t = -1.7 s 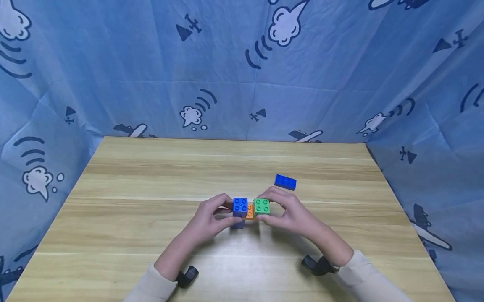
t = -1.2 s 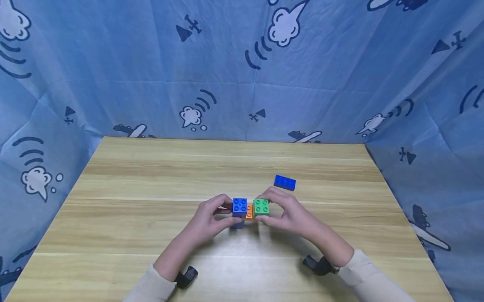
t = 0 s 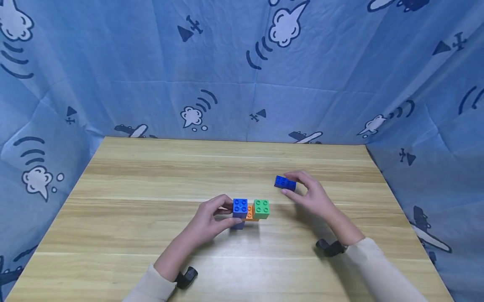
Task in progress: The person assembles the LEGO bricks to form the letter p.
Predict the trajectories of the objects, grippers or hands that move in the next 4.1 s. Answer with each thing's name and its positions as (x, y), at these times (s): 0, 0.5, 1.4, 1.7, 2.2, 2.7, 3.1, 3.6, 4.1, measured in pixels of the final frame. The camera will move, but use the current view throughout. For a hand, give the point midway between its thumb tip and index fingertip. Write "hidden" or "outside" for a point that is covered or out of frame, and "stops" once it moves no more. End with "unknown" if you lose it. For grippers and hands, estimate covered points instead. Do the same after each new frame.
flat blue 2x4 LEGO brick: (285, 183) (285, 183) (285, 182) (286, 183) (281, 184) (271, 186) (271, 186) (260, 203) (252, 203)
right hand: (292, 183) (295, 183) (292, 184) (292, 184) (288, 185) (278, 187) (277, 187) (265, 202) (256, 204)

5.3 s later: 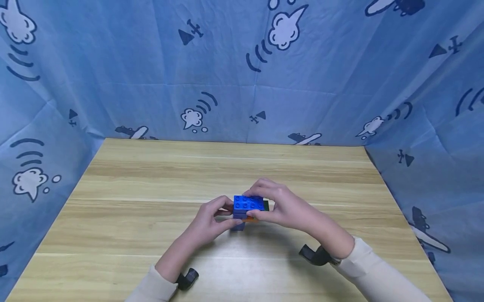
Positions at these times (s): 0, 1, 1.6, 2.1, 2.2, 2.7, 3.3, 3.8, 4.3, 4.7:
flat blue 2x4 LEGO brick: (249, 203) (249, 205) (249, 204) (250, 204) (250, 204) (249, 198) (246, 190) stops
left hand: (247, 215) (247, 216) (247, 215) (249, 215) (249, 214) (247, 207) (246, 203) stops
right hand: (254, 206) (253, 207) (269, 206) (271, 210) (272, 210) (271, 208) (269, 198) stops

